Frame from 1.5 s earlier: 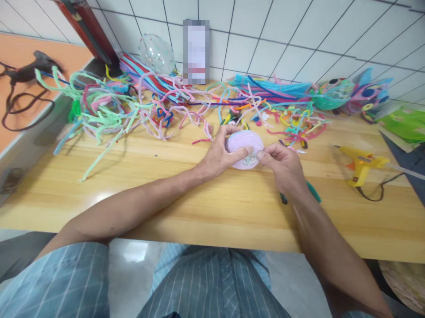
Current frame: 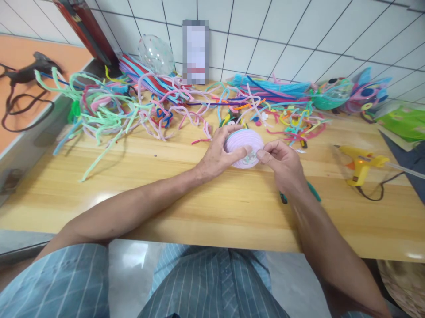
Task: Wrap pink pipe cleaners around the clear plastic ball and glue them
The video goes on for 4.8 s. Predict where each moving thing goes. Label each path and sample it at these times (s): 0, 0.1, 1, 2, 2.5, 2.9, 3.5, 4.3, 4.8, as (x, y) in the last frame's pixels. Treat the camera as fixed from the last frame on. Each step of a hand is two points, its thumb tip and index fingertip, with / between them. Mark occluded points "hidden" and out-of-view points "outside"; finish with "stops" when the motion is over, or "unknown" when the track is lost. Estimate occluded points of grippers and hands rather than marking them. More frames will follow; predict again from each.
right hand: (254, 153)/(264, 154) (254, 152)/(264, 153) (259, 153)/(260, 146) (255, 155)/(252, 149) (255, 154)/(252, 149) (252, 158)/(247, 147) (247, 160)/(250, 143) stops

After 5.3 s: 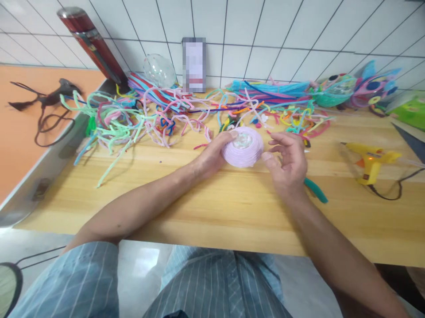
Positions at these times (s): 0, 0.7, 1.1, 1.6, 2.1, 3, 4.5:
yellow hot glue gun: (371, 158) (371, 158) (371, 158) (371, 158) (371, 158) (378, 151) (301, 169)
left hand: (239, 132)/(247, 137) (243, 144)/(242, 138) (244, 142)/(244, 138) (233, 129)/(243, 131) (233, 131)/(243, 134) (238, 134)/(245, 143) (238, 132)/(245, 141)
right hand: (263, 154)/(271, 136) (247, 162)/(252, 140) (247, 162)/(251, 141) (297, 133)/(306, 120) (358, 175)/(371, 176) (347, 162)/(350, 161) (282, 176)/(281, 171)

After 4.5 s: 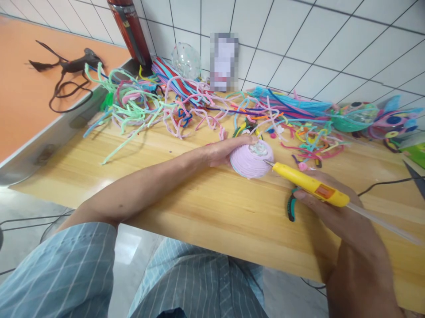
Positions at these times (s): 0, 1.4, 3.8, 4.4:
right hand: (294, 191)/(294, 186) (296, 189)/(298, 193) (296, 190)/(299, 196) (299, 192)/(301, 198)

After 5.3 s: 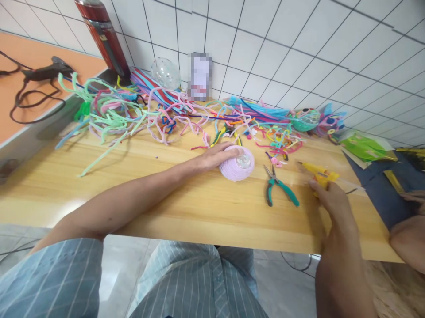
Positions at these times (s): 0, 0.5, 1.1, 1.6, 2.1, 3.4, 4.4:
left hand: (243, 151)/(240, 155) (241, 153)/(239, 153) (239, 144)/(240, 149) (238, 144)/(239, 150) (239, 146)/(239, 152) (239, 147)/(239, 154) (236, 149)/(235, 154)
right hand: (311, 181)/(321, 191) (266, 175)/(264, 171) (240, 180)/(246, 162) (235, 182)/(246, 160) (239, 176)/(242, 160) (239, 179)/(244, 161) (237, 178)/(240, 162)

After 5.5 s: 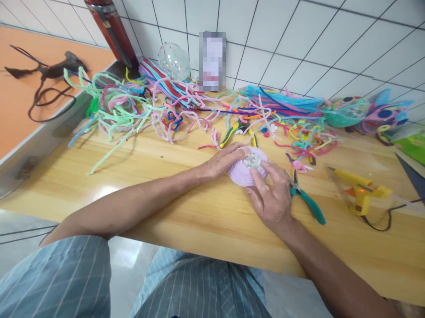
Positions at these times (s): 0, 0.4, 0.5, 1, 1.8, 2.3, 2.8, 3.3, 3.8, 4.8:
left hand: (249, 151)/(252, 155) (248, 151)/(252, 154) (248, 151)/(252, 155) (248, 152)/(252, 155) (251, 153)/(254, 155) (253, 154)/(255, 156) (253, 155)/(255, 156) (253, 156)/(255, 157) (253, 157)/(255, 146) (255, 176)/(257, 157)
right hand: (248, 187)/(253, 170) (249, 190)/(252, 172) (249, 190)/(252, 172) (255, 184)/(253, 173) (258, 175)/(260, 172) (256, 177)/(263, 175) (256, 176)/(264, 175) (256, 179)/(262, 176) (256, 177)/(267, 166) (263, 177)/(265, 166)

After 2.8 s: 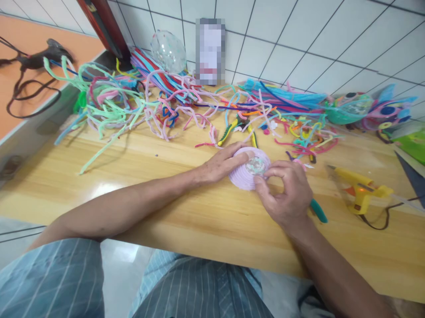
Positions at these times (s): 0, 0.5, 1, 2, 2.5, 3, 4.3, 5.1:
left hand: (253, 154)/(254, 155) (253, 156)/(255, 155) (253, 157)/(255, 144) (255, 176)/(257, 156) stops
right hand: (256, 176)/(264, 176) (256, 179)/(262, 177) (256, 177)/(268, 166) (263, 177)/(265, 166) (265, 169)/(266, 164) (265, 168)/(267, 161) (264, 171)/(266, 161) (261, 172)/(266, 153)

